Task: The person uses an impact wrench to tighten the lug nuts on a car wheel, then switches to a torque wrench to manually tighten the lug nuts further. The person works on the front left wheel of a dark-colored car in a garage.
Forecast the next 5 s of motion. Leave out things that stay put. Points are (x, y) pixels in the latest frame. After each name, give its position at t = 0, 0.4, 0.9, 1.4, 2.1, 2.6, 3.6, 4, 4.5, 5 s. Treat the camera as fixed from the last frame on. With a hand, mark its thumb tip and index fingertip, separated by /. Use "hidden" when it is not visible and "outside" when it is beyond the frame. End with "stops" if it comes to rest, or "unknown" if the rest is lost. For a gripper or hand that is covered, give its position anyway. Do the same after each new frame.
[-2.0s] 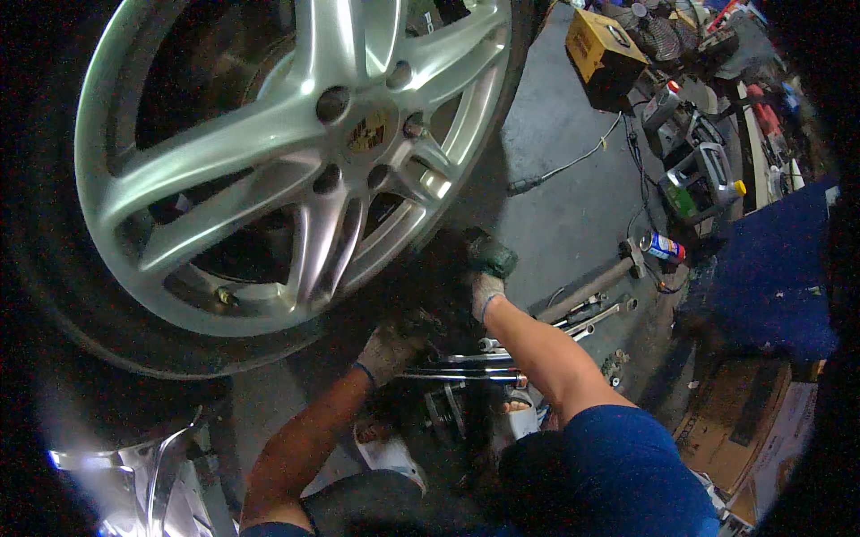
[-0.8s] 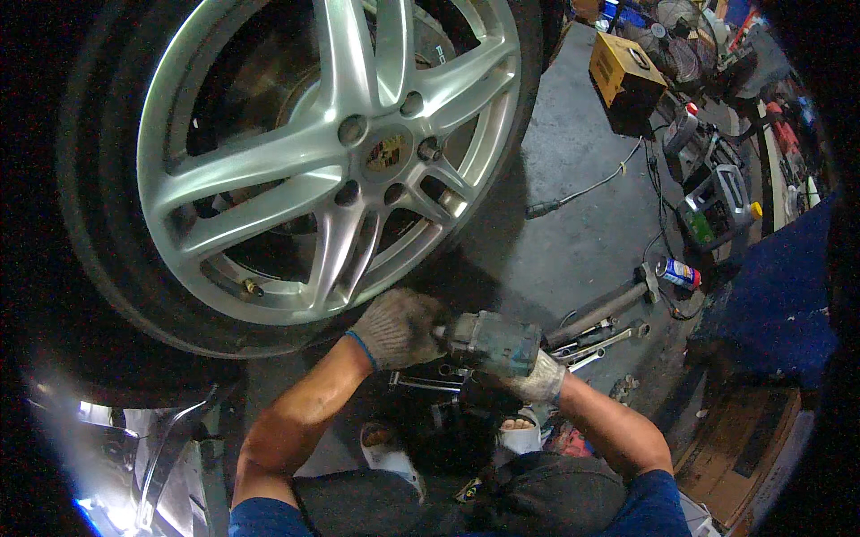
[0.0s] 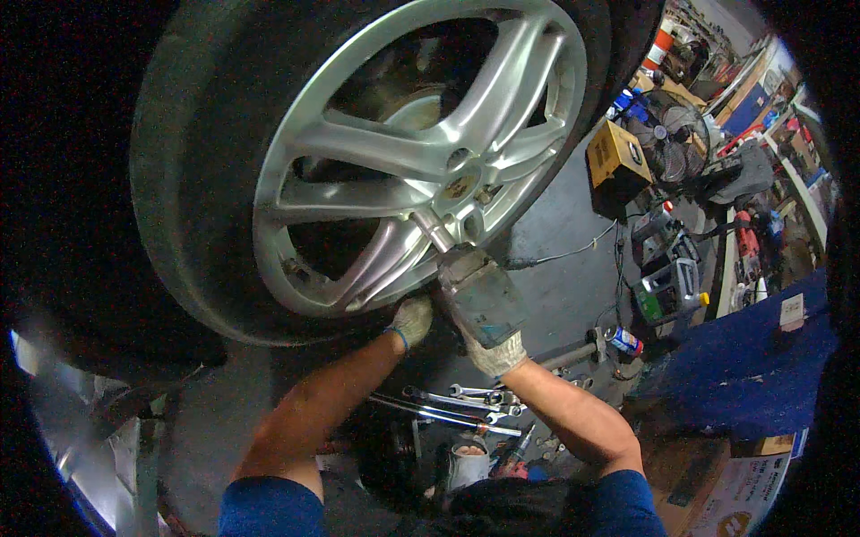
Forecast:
cordless impact wrench: (480, 295) (499, 291) (501, 293) (492, 286) (467, 287) (517, 298) (529, 276) (528, 276) stops
chrome socket: (433, 230) (450, 233) (454, 233) (446, 230) (424, 221) (482, 222) (480, 210) stops
left hand: (430, 311)/(430, 306) (449, 334)/(443, 320) (444, 337)/(441, 323) (425, 341)/(424, 334) (417, 219)/(426, 217) (497, 267)/(500, 249) (486, 230)/(498, 236) (487, 254)/(492, 236) (498, 222)/(498, 233) (446, 283)/(447, 279)
right hand: (457, 306)/(447, 288) (466, 306)/(460, 288) (463, 309)/(451, 299) (452, 312)/(447, 295) (436, 294)/(435, 267) (480, 314)/(484, 289) (506, 288)/(500, 266) (509, 289)/(502, 268) (509, 277)/(499, 256) (494, 292)/(494, 271)

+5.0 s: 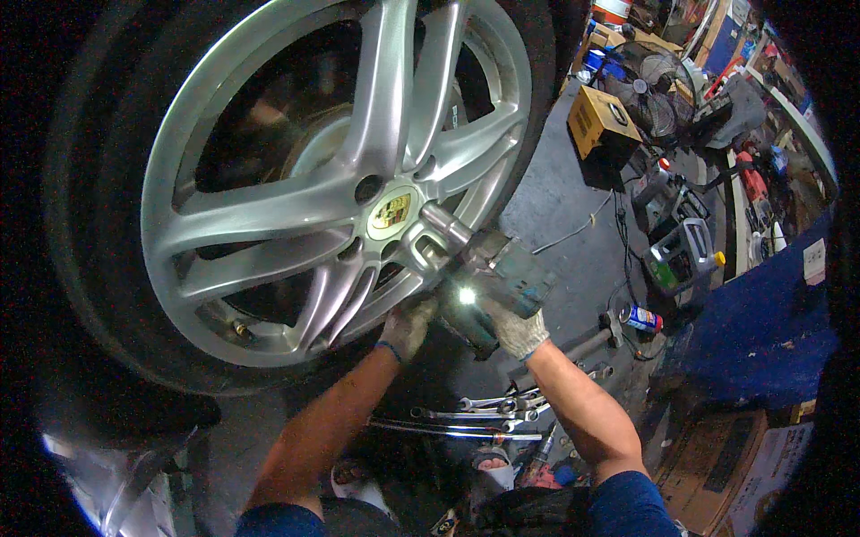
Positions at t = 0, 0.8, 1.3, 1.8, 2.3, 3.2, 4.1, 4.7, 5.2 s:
cordless impact wrench: (507, 275) (506, 273) (502, 269) (495, 265) (521, 283) (506, 234) (505, 232) (497, 227) (494, 226)
chrome socket: (443, 222) (443, 220) (440, 220) (433, 215) (454, 212) (426, 176) (436, 174) (427, 171) (424, 170)
left hand: (432, 299)/(434, 294) (427, 306)/(433, 297) (433, 297)/(433, 293) (447, 233)/(460, 230) (460, 216)/(485, 223) (442, 168)/(472, 168) (455, 204)/(470, 195) (431, 169)/(464, 184) (429, 166)/(468, 172)
right hand: (477, 305)/(473, 282) (484, 287)/(478, 269) (485, 286)/(472, 266) (476, 279)/(464, 254) (492, 299)/(482, 274) (474, 267)/(471, 231) (469, 266)/(471, 228) (463, 259)/(466, 216) (477, 249)/(464, 225)

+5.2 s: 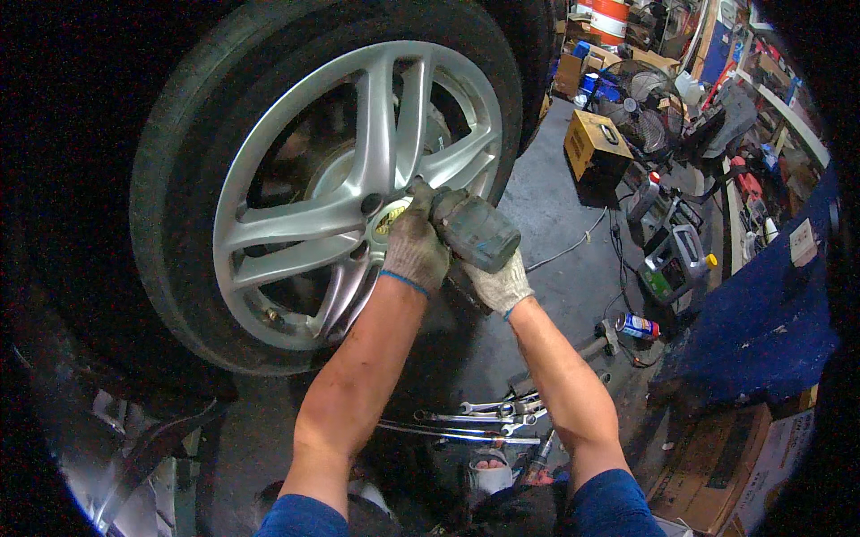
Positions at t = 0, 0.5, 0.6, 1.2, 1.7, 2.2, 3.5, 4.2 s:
cordless impact wrench: (476, 231) (473, 310) (466, 314) (456, 302) (452, 295) (468, 312) (460, 254) (455, 254)
chrome socket: (417, 187) (418, 261) (408, 261) (404, 256) (402, 254) (407, 251) (384, 204) (385, 202)
left hand: (420, 183)/(453, 188) (427, 265)/(444, 262) (418, 270)/(436, 266) (413, 255)/(437, 259) (398, 253)/(420, 249) (411, 260)/(435, 258) (384, 205)/(418, 198) (384, 206)/(415, 201)
right hand: (463, 252)/(451, 232) (458, 326)/(446, 305) (447, 328)/(436, 307) (434, 327)/(430, 304) (434, 312)/(430, 290) (444, 320)/(437, 298) (438, 289)/(427, 259) (437, 281)/(425, 251)

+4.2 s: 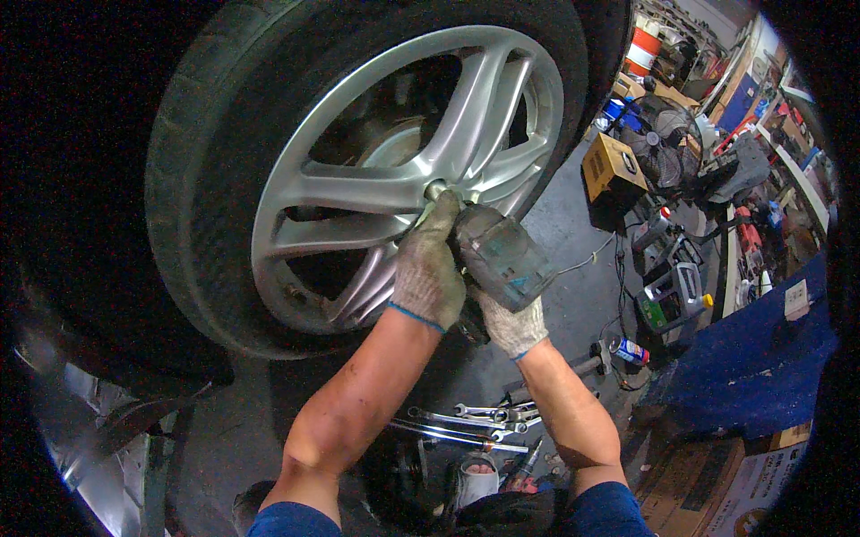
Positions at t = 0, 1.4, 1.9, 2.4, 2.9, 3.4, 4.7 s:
cordless impact wrench: (501, 258) (466, 313) (461, 301) (473, 309) (533, 265) (529, 239) (529, 273)
chrome socket: (437, 192) (409, 247) (409, 245) (440, 251) (491, 191) (486, 183) (473, 221)
left hand: (441, 197)/(471, 197) (423, 241)/(437, 242) (421, 244)/(439, 238) (422, 245)/(443, 243) (488, 195)/(503, 202) (473, 175)/(498, 189) (482, 223)/(499, 235)
right hand: (472, 282)/(468, 250) (439, 327)/(430, 303) (447, 313)/(431, 287) (445, 313)/(437, 289) (493, 280)/(491, 250) (497, 256)/(492, 231) (489, 294)/(490, 270)

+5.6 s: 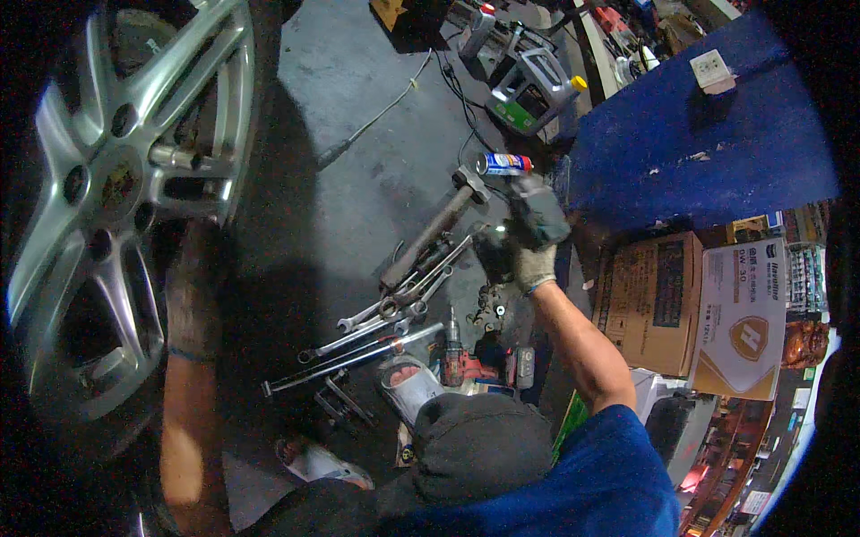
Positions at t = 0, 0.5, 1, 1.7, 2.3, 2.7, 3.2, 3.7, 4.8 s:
cordless impact wrench: (532, 215) (508, 249) (514, 255) (514, 255) (514, 255) (514, 255) (514, 255) hidden hidden
black corded work light: (332, 154) (332, 154) (332, 154) (340, 174) (413, 313) hidden hidden hidden hidden
left hand: (200, 240)/(208, 225) (249, 360)/(259, 336) (251, 383)/(260, 364) (216, 505)/(214, 496) (219, 458)/(217, 442) (184, 467)/(181, 454) unknown
right hand: (504, 229)/(507, 210) (531, 234)/(538, 239) (494, 279)/(493, 278) (352, 173)/(346, 161) (427, 314)/(418, 300) (392, 311)/(384, 291) unknown

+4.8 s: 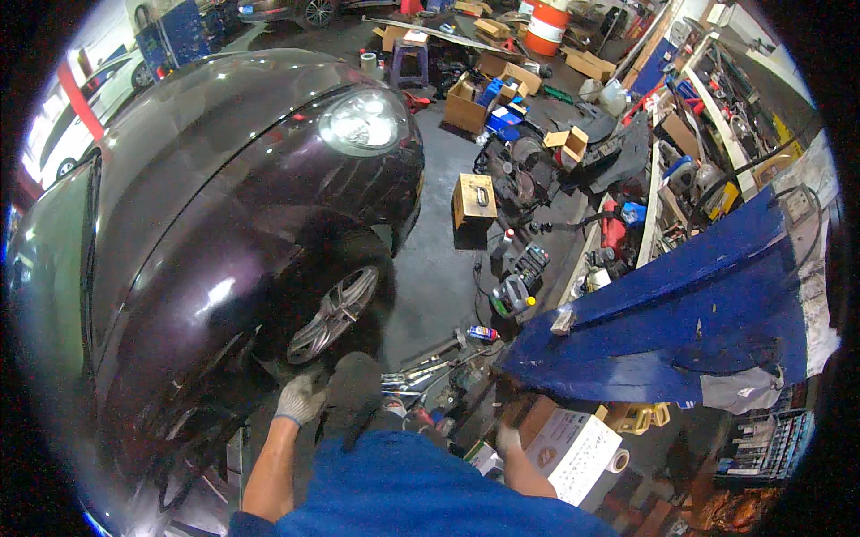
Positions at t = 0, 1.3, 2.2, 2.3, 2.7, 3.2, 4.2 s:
left hand: (326, 394)/(316, 378) (475, 115)/(468, 115) (340, 43)/(326, 41) (333, 48)/(319, 45) (330, 51)/(315, 47) (325, 50)/(309, 47) (244, 34)/(239, 39)
right hand: (495, 428)/(496, 425) (544, 254)/(547, 257) (512, 119)/(512, 119) (503, 106)/(503, 106) (465, 79)/(467, 80) (407, 47)/(410, 51) (281, 41)/(283, 41)

